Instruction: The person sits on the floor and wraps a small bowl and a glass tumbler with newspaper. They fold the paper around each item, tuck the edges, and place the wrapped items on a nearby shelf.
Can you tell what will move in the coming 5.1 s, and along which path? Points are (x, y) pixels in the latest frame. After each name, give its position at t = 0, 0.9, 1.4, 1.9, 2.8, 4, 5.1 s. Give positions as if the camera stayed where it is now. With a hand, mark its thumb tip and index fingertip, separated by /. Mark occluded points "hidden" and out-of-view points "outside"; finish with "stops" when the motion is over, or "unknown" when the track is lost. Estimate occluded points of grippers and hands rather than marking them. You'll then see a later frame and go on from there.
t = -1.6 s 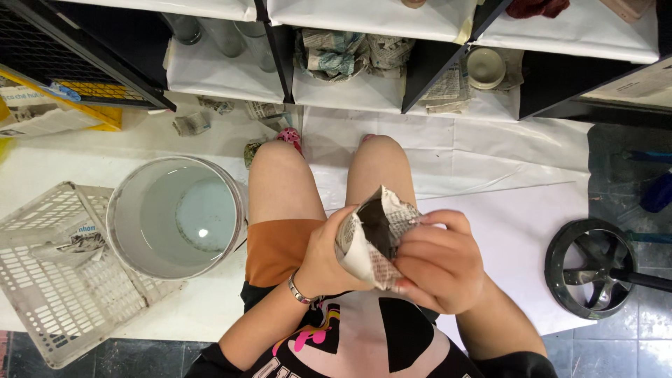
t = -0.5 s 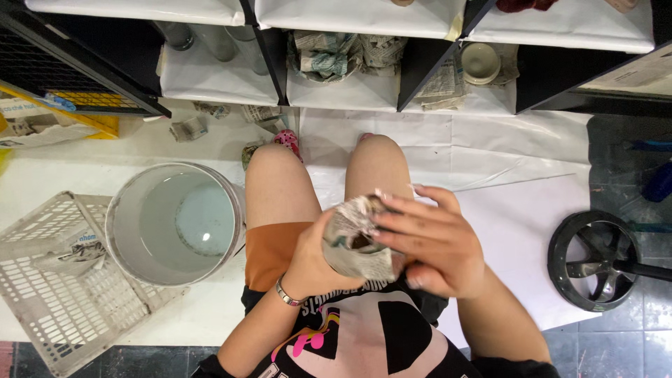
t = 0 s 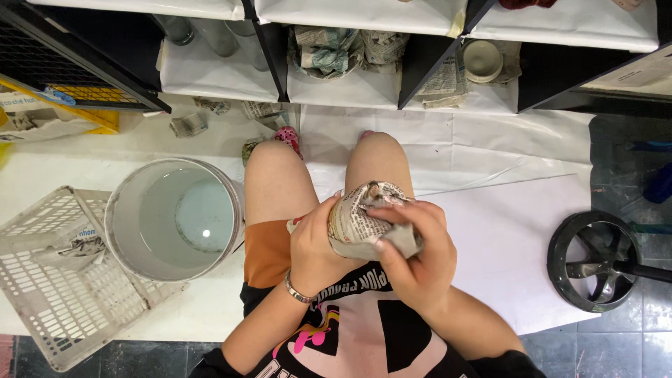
newspaper-wrapped glass tumbler: (362, 222) (356, 216) (347, 223) (348, 219) (334, 208) (376, 214) (379, 219)
left hand: (376, 244)/(336, 196) (373, 235)/(335, 191) (369, 243)/(352, 198) (369, 239)/(349, 192) (356, 222)/(361, 190) (387, 254)/(383, 207) (391, 243)/(382, 197)
right hand: (370, 244)/(404, 202) (355, 242)/(375, 222) (364, 279)/(351, 247) (365, 252)/(364, 223) (374, 246)/(385, 191) (367, 254)/(385, 212) (383, 236)/(396, 225)

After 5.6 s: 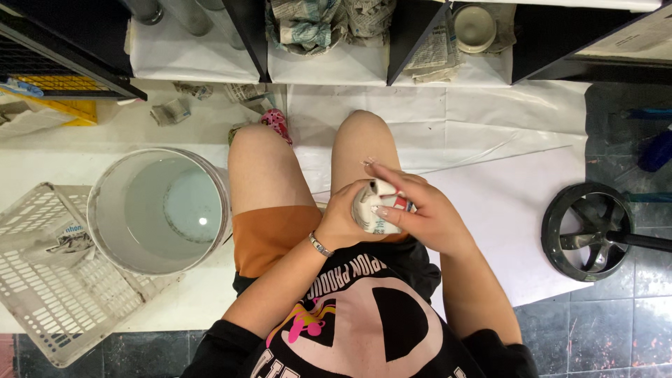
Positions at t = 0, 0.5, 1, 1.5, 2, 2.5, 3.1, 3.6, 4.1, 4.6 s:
newspaper-wrapped glass tumbler: (376, 208) (371, 203) (363, 204) (377, 215) (392, 216) (402, 208) (419, 208) (428, 212) (427, 210) (448, 209)
left hand: (390, 232)/(379, 185) (385, 221)/(374, 176) (362, 226)/(349, 173) (368, 220)/(379, 178) (385, 217)/(399, 172) (403, 251)/(394, 170) (414, 234)/(412, 183) (423, 236)/(423, 189) (423, 234)/(420, 187) (409, 243)/(373, 184)
right hand: (380, 212)/(378, 165) (354, 222)/(378, 178) (353, 222)/(373, 183) (360, 228)/(378, 209) (365, 223)/(403, 215) (390, 221)/(415, 187) (430, 218)/(449, 193) (465, 210)/(472, 185) (438, 207)/(466, 171) (511, 215)/(514, 194)

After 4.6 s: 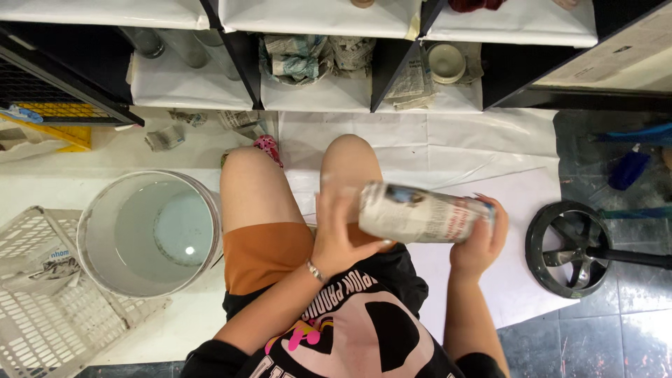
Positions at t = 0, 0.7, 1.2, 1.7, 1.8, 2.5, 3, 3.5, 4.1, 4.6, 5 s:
newspaper-wrapped glass tumbler: (422, 214) (330, 194) (379, 239) (376, 232) (377, 235) (370, 240) (387, 238) (381, 235) (371, 227) (386, 230) (367, 216)
left hand: (387, 246)/(352, 190) (327, 218)/(347, 177) (378, 263)/(371, 203) (381, 261)/(375, 204) (380, 263)/(374, 206) (381, 266)/(378, 214) (380, 263)/(381, 207) (380, 261)/(378, 205) (384, 252)/(379, 202) (379, 258)/(376, 199) (372, 246)/(359, 186)
right hand: (478, 218)/(480, 199) (386, 251)/(408, 204) (381, 203)/(371, 200) (372, 275)/(385, 258) (371, 280)/(392, 268) (356, 304)/(381, 269) (397, 268)/(397, 209) (376, 280)/(390, 264) (357, 269)/(373, 249) (388, 271)/(381, 217) (363, 228)/(357, 209)

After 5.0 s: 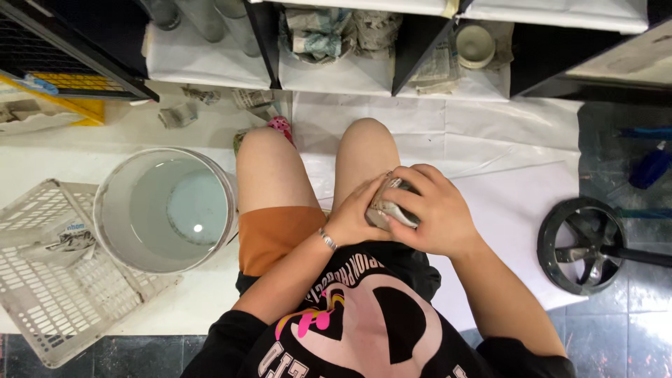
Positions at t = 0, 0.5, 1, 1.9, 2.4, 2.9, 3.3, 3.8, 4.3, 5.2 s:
newspaper-wrapped glass tumbler: (391, 205) (383, 197) (366, 164) (249, 170) (273, 190) (287, 179) (324, 80) outside outside outside
left hand: (392, 235)/(380, 173) (401, 225)/(373, 174) (372, 203)/(354, 162) (288, 181)/(272, 159) (274, 178)/(261, 156) (284, 163)/(276, 142) (311, 118)/(276, 68) (313, 151)/(290, 113) (310, 174)/(298, 144) (307, 166)/(305, 147)
right hand: (390, 218)/(385, 198) (382, 183)/(382, 163) (373, 174)/(376, 109) (274, 164)/(266, 144) (272, 187)/(270, 144) (284, 177)/(276, 140) (306, 113)/(314, 86) outside outside outside

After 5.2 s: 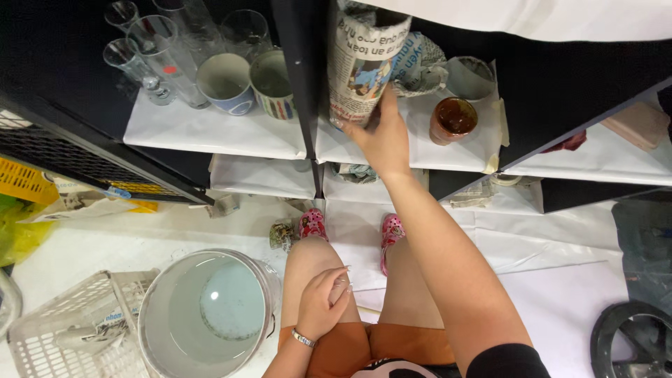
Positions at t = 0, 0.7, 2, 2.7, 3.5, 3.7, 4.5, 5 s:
newspaper-wrapped glass tumbler: (363, 65) (348, 84) stops
newspaper sheet with blue headlines: (469, 194) (469, 194) (478, 219) (429, 268) (403, 283) (376, 288) (375, 283) (402, 304)
folded newspaper sheets: hidden hidden (464, 216) (405, 234) (460, 223) (481, 197) (473, 191) (473, 191)
left hand: (348, 289)/(346, 269) (345, 291)/(347, 276) (364, 294)/(366, 278) (409, 286)/(412, 281) (396, 300)/(397, 296) (371, 302)/(375, 300) (365, 282)/(362, 292) (385, 313)/(354, 290)
right hand: (340, 125)/(375, 81) (465, 217)/(477, 215) (495, 244)/(485, 241) (446, 280)/(442, 262) (473, 242)/(476, 233) (505, 199)/(507, 194) (392, 311)/(403, 275) (428, 295)/(423, 290)

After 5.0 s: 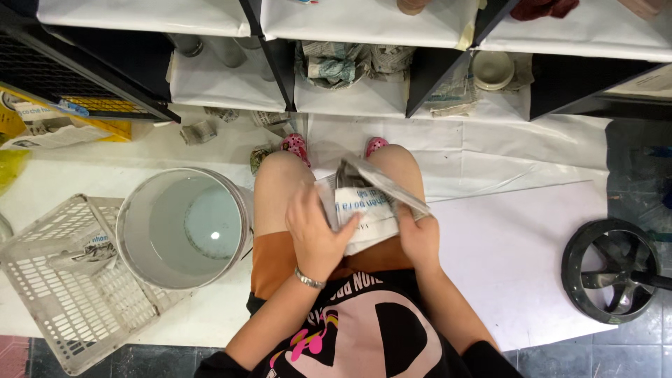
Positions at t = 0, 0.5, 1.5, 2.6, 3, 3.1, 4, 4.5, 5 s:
newspaper sheet with blue headlines: (370, 205) (361, 224) (342, 221) (363, 198) (374, 204) (381, 216) (395, 190) (393, 190) (382, 185)
left hand: (351, 212)/(319, 190) (298, 196)/(291, 199) (384, 252)/(359, 249) (268, 174)/(258, 173) (373, 245)/(402, 237) (396, 251)/(423, 244) (397, 207)/(390, 174) (192, 71)/(176, 59) (180, 49)/(170, 49)
right hand: (400, 205)/(397, 204) (419, 209)/(415, 203) (411, 241)/(412, 201) (461, 183)/(462, 178) (469, 157)/(473, 145) (479, 155)/(475, 129) (394, 229)/(411, 196) (375, 242)/(396, 184) (375, 247)/(394, 191)

